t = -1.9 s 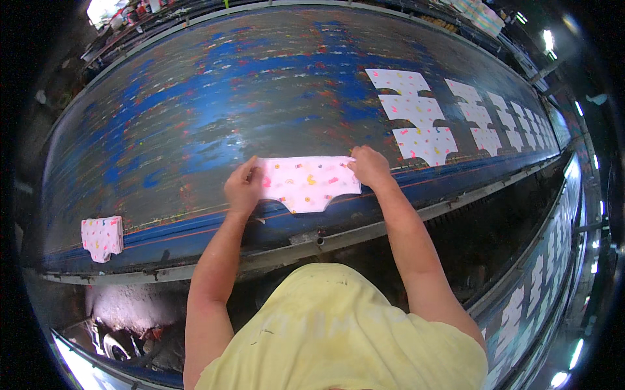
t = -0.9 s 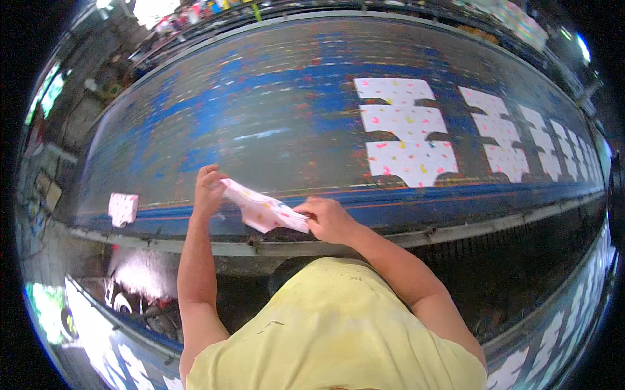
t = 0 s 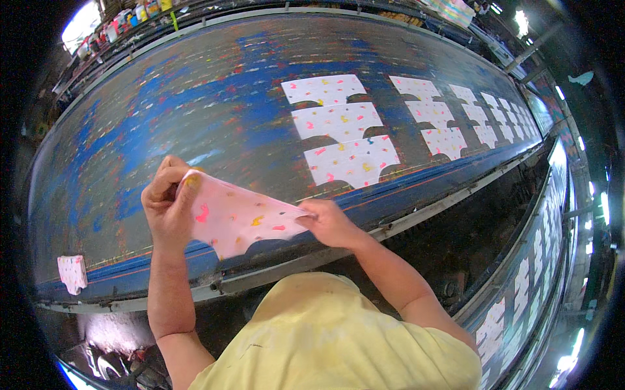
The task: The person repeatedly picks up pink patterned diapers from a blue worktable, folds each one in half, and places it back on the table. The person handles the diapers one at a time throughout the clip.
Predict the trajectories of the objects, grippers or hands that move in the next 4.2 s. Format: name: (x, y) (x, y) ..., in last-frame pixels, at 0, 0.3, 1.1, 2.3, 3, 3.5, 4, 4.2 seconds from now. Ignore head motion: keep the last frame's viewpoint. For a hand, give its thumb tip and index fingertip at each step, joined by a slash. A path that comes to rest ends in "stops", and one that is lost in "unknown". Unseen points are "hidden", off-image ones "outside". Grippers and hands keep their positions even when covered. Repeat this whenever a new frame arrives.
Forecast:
thin stack of pink patterned diaper cloths: (239, 216) (337, 185) (350, 170) (337, 132) (331, 131) (326, 102) (323, 100) (320, 99)
left hand: (198, 177)/(198, 180) (280, 172)/(280, 176) (301, 163)/(296, 156) (294, 123)/(291, 116) (295, 123)/(296, 118) (287, 96)/(284, 94) stops
right hand: (298, 218)/(295, 211) (388, 166)/(384, 161) (380, 145)/(381, 142) (367, 109)/(366, 107) (373, 133)/(375, 125) (360, 84)/(357, 83) (351, 83)/(353, 81) (344, 85)/(346, 83)

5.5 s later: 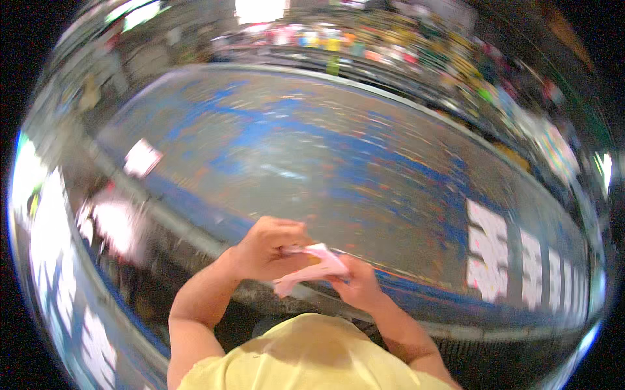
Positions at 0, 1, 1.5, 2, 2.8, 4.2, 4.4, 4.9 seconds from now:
thin stack of pink patterned diaper cloths: (312, 268) (149, 220) (145, 180) (197, 198) (203, 202) hidden hidden hidden
thick stack of pink patterned diaper cloths: (143, 158) (143, 158) (143, 158) (161, 174) (156, 169) (177, 183) (181, 188) (185, 193)
left hand: (309, 258)/(305, 249) (125, 219)/(125, 224) (124, 169)/(126, 168) (145, 156)/(141, 158) (144, 151)/(147, 151) (161, 161)/(165, 162) (165, 167)/(169, 166) (162, 176)/(168, 170)
right hand: (324, 277)/(327, 266) (183, 211)/(183, 210) (176, 177)/(175, 176) (206, 206)/(216, 203) (211, 206)/(222, 205) (188, 187)/(194, 185) (190, 192)/(197, 190) (203, 201)/(210, 208)

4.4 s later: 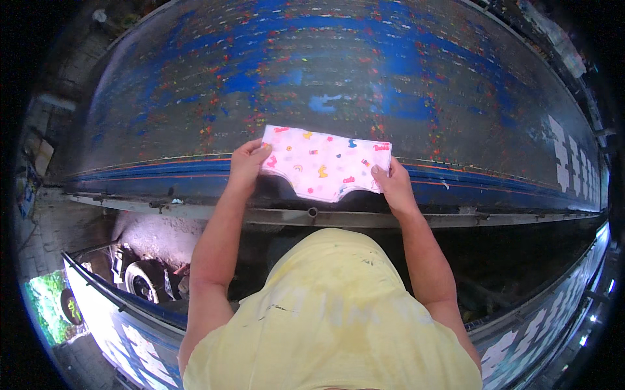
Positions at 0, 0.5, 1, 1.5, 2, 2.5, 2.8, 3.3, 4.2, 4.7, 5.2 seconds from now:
thick stack of pink patterned diaper cloths: (325, 163) (332, 166) (313, 155) (408, 176) (511, 243) (535, 266) (531, 310) (501, 330) hidden hidden hidden
left hand: (270, 145)/(270, 140) (274, 161)/(270, 146) (267, 152)/(265, 142) (395, 167)/(399, 143) (521, 212)/(518, 207) (557, 244)/(557, 242) (552, 292)/(551, 292) (553, 296)/(553, 296) (551, 136)/(550, 129) (532, 139)/(526, 134) (532, 137)/(527, 131)
right hand: (373, 166)/(372, 158) (390, 170)/(392, 172) (347, 149)/(348, 141) (506, 235)/(514, 206) (535, 286)/(534, 275) (534, 299)/(534, 294) (526, 332)/(525, 331) (496, 349)/(490, 357) (575, 246)/(577, 241) (570, 169)/(570, 165) (556, 126)/(555, 125)

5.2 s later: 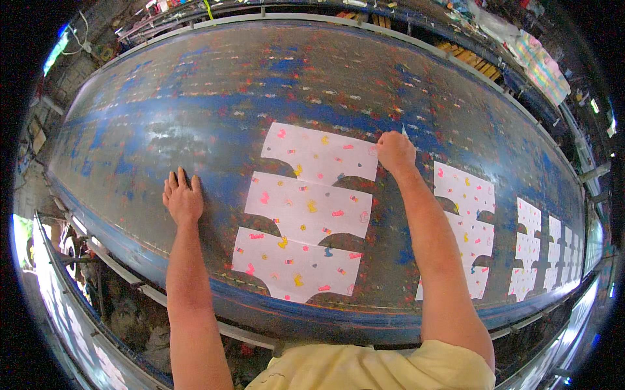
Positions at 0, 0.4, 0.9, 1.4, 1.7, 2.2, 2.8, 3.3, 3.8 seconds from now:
pink patterned diaper cloths: (320, 154) (320, 154) (291, 202) (307, 213) (308, 209) (307, 208) (280, 315) (298, 269) (294, 265)
left hand: (194, 177)/(178, 168) (201, 167)/(185, 157) (266, 165)/(274, 150) (258, 188)/(258, 186) (260, 180)/(258, 175) (263, 177)/(260, 170) (222, 247)/(225, 243) (243, 235)/(245, 225) (246, 229)/(244, 214)
right hand: (381, 147)/(385, 146) (374, 147)/(381, 144) (320, 245)/(325, 241) (372, 202)/(371, 198) (370, 196)/(371, 195) (362, 203)/(367, 200) (331, 334)/(331, 330) (357, 255)/(359, 252) (356, 256)/(363, 254)

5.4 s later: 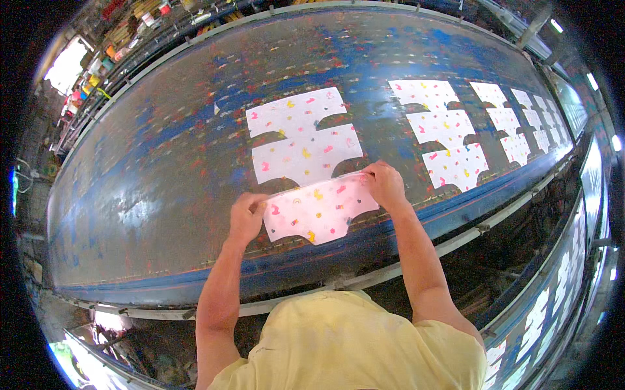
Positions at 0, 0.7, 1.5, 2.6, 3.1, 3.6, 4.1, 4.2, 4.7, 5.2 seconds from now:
pink patterned diaper cloths: (317, 209) (304, 209) (320, 189) (298, 169) (297, 122) (296, 119) (277, 138) (274, 137) (396, 179) (458, 185)
left hand: (263, 206)/(264, 197) (272, 196)/(269, 188) (266, 182)/(266, 178) (256, 158)/(256, 151) (247, 119)/(246, 115) (248, 116)/(244, 112) (241, 118)/(244, 111) (234, 115)/(236, 111) (353, 174)/(352, 150) (427, 178)/(426, 175)
right hand: (365, 177)/(368, 174) (342, 210)/(347, 208) (373, 165)/(371, 161) (345, 164)/(348, 159) (335, 94)/(334, 93) (333, 92)/(338, 91) (300, 164)/(295, 163) (319, 167)/(314, 164) (443, 176)/(442, 168) (493, 176)/(491, 169)

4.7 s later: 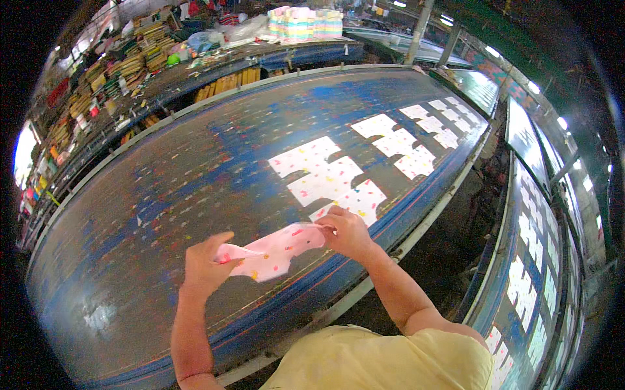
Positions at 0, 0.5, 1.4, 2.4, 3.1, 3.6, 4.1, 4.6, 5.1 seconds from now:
pink patterned diaper cloths: (275, 251) (351, 231) (348, 218) (359, 212) (323, 191) (322, 190) (317, 167) (303, 166) (312, 173)
left hand: (237, 258)/(229, 239) (315, 238)/(314, 235) (314, 226)/(306, 220) (315, 216)/(315, 212) (287, 195)/(283, 194) (291, 196)/(286, 189) (279, 171)/(276, 169) (268, 169)/(263, 163) (273, 168)/(272, 163)
right hand: (323, 230)/(320, 224) (390, 204)/(385, 199) (366, 189)/(367, 187) (392, 193)/(387, 190) (340, 165)/(338, 163) (351, 177)/(352, 172) (337, 143)/(333, 143) (321, 143)/(322, 143) (345, 179)/(343, 176)

